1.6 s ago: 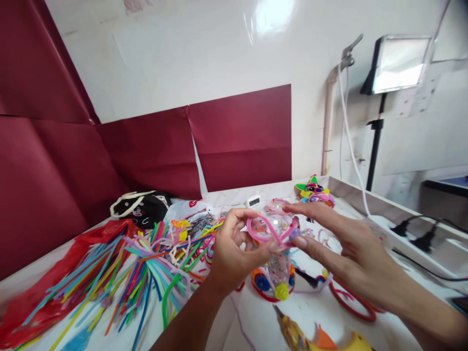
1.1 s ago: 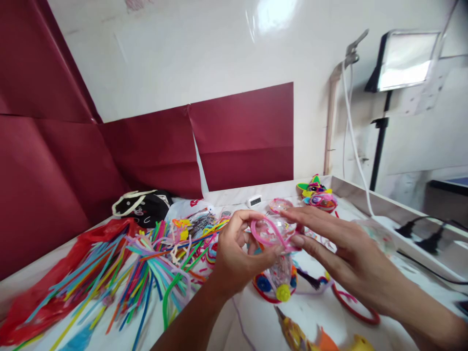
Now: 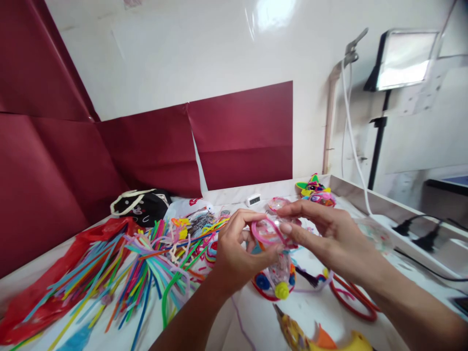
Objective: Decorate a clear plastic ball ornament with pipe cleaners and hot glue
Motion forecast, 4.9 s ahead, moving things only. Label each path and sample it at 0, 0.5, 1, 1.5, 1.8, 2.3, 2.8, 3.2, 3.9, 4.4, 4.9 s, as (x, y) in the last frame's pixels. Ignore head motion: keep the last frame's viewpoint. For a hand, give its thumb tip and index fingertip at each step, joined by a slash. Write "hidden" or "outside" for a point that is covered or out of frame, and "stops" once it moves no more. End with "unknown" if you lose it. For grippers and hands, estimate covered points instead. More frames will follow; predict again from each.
left hand: (279, 248)/(267, 220) (281, 248)/(269, 223) (282, 247)/(271, 222) (265, 223)/(272, 220) (265, 223)/(271, 221) (265, 223)/(268, 216) (267, 222)/(268, 227) (266, 223)/(269, 226) (267, 224)/(266, 232) (265, 222)/(264, 232) (262, 221)/(260, 231)
right hand: (282, 226)/(278, 216) (273, 226)/(276, 213) (273, 222)/(276, 209) (276, 222)/(280, 206) (274, 224)/(279, 206) (273, 222)/(279, 205) (273, 221)/(280, 205) (272, 224)/(280, 207) (268, 232)/(274, 210) stops

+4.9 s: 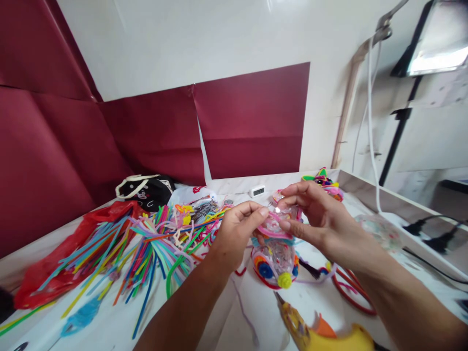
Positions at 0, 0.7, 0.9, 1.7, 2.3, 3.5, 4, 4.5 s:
clear plastic ornament half with pink pipe cleaner loops: (280, 219) (275, 219) (274, 218) (270, 212) (270, 212) (274, 216) stops
left hand: (271, 211)/(268, 221) (268, 206)/(262, 203) (265, 205)/(258, 201) (286, 225)/(269, 193) (285, 228)/(269, 188) (278, 221)/(272, 195) (279, 222)/(275, 198) (279, 221)/(277, 200)
right hand: (281, 222)/(283, 198) (277, 221)/(282, 195) (275, 220)/(281, 193) (270, 214)/(278, 188) (270, 217)/(277, 190) (275, 217)/(278, 191) (275, 217)/(278, 193) (272, 212)/(276, 193)

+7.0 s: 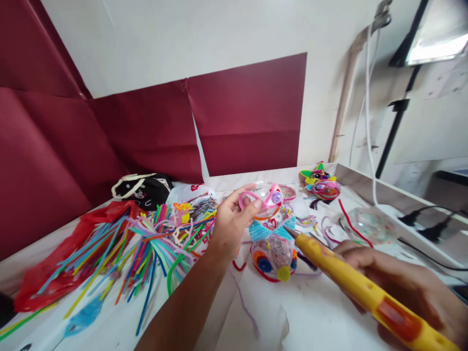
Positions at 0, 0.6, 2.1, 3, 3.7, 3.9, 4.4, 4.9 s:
clear plastic ornament half with pink pipe cleaner loops: (262, 200) (271, 204) (273, 202) (272, 203) (271, 205) stops
yellow hot glue gun: (366, 291) (361, 265) (357, 261) (358, 266) (352, 275) (350, 275) (352, 276) (358, 271)
left hand: (262, 201)/(255, 186) (270, 208)/(263, 189) (275, 209)/(266, 190) (271, 208)/(265, 190) (269, 206)/(264, 189) (268, 207)/(264, 191) (269, 206)/(264, 191) (272, 208)/(266, 192)
right hand: (376, 315)/(342, 271) (366, 299)/(331, 247) (364, 303)/(329, 257) (366, 309)/(333, 253) (353, 296)/(331, 262) (354, 298)/(333, 263) (348, 289)/(330, 253) (353, 293)/(334, 252)

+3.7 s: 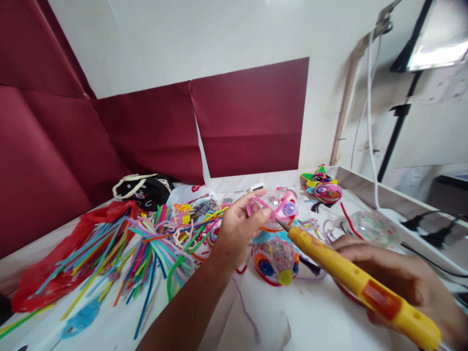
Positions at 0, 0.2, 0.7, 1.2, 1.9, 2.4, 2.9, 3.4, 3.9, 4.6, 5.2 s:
yellow hot glue gun: (358, 280) (357, 280) (359, 281) (364, 276) (376, 283) (351, 309) (332, 329) (318, 344) stops
left hand: (272, 209)/(267, 192) (272, 209)/(266, 193) (272, 209)/(267, 193) (275, 211)/(269, 194) (275, 211)/(271, 195) (267, 207)/(264, 194) (266, 205)/(263, 195) (272, 210)/(265, 195) (274, 212)/(268, 196) (275, 212)/(274, 198) (274, 213)/(270, 198)
right hand: (359, 302)/(336, 266) (360, 304)/(338, 267) (353, 295)/(335, 257) (359, 299)/(339, 257) (364, 298)/(349, 258) unknown

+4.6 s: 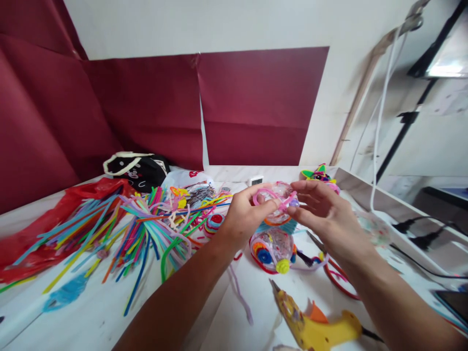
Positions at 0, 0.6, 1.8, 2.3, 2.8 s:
right hand: (286, 208)/(293, 189) (285, 209)/(292, 189) (285, 209)/(293, 189) (289, 209)/(295, 187) (294, 208)/(301, 184)

